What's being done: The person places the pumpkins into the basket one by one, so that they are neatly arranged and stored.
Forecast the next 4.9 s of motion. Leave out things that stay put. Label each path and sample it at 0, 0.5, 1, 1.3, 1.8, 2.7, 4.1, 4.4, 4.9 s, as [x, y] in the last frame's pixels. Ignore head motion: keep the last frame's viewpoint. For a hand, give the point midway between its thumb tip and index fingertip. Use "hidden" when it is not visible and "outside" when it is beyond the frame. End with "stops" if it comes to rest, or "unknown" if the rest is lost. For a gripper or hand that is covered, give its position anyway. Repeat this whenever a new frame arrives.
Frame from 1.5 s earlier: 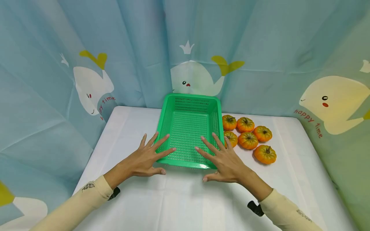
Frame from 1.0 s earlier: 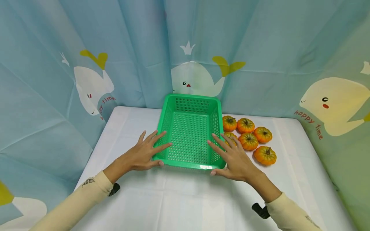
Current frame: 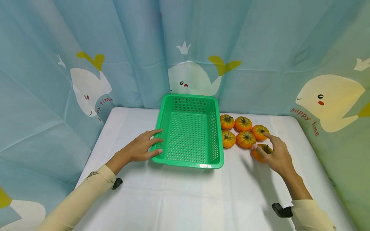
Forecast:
small orange pumpkin: [262, 153] [262, 153] [262, 153] [261, 153] [259, 154] [255, 144] [212, 122] [202, 118] [189, 113]
right hand: [267, 141] [271, 149] [270, 148] [269, 150] [267, 152] [263, 140] [219, 121] [211, 115] [197, 111]

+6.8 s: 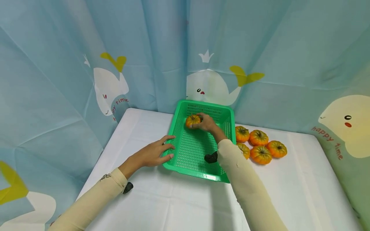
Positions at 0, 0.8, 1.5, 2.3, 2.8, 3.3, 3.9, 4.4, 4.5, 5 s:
right hand: [201, 120] [201, 120] [201, 122] [202, 122] [201, 114] [202, 107] [222, 113] [242, 127] [248, 128] [268, 141]

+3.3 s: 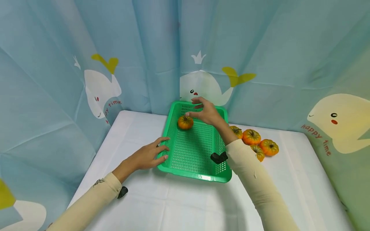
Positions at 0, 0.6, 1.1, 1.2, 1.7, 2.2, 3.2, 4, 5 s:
right hand: [196, 107] [215, 113] [235, 126] [241, 127] [260, 140] [264, 149] [263, 153] stops

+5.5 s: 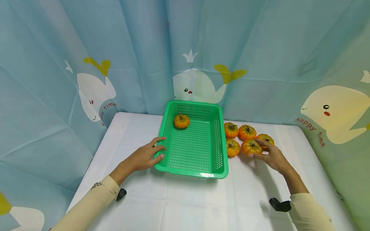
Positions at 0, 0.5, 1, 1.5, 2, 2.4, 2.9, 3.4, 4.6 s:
small orange pumpkin: [251, 148] [252, 141] [249, 138] [245, 137] [234, 135] [227, 132] [215, 128] [206, 125] [191, 127]
right hand: [260, 147] [260, 140] [257, 136] [252, 135] [241, 133] [233, 130] [222, 126] [213, 123] [198, 125]

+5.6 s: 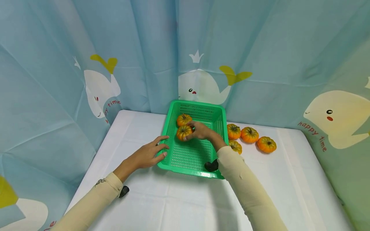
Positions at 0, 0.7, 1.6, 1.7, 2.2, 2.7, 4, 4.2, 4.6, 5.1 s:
right hand: [192, 131] [191, 134] [192, 136] [191, 136] [191, 136] [191, 137] [198, 124] [203, 121] [222, 122] [243, 137]

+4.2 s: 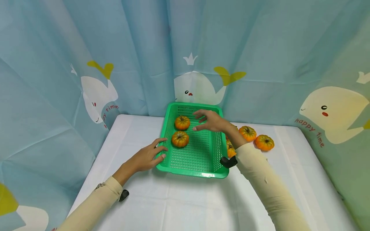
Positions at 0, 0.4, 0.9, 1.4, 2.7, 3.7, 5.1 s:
small orange pumpkin: [231, 150] [231, 150] [231, 150] [231, 150] [232, 148] [233, 148] [226, 125]
right hand: [200, 122] [219, 121] [240, 136] [239, 145] [238, 147] [240, 146] [232, 124]

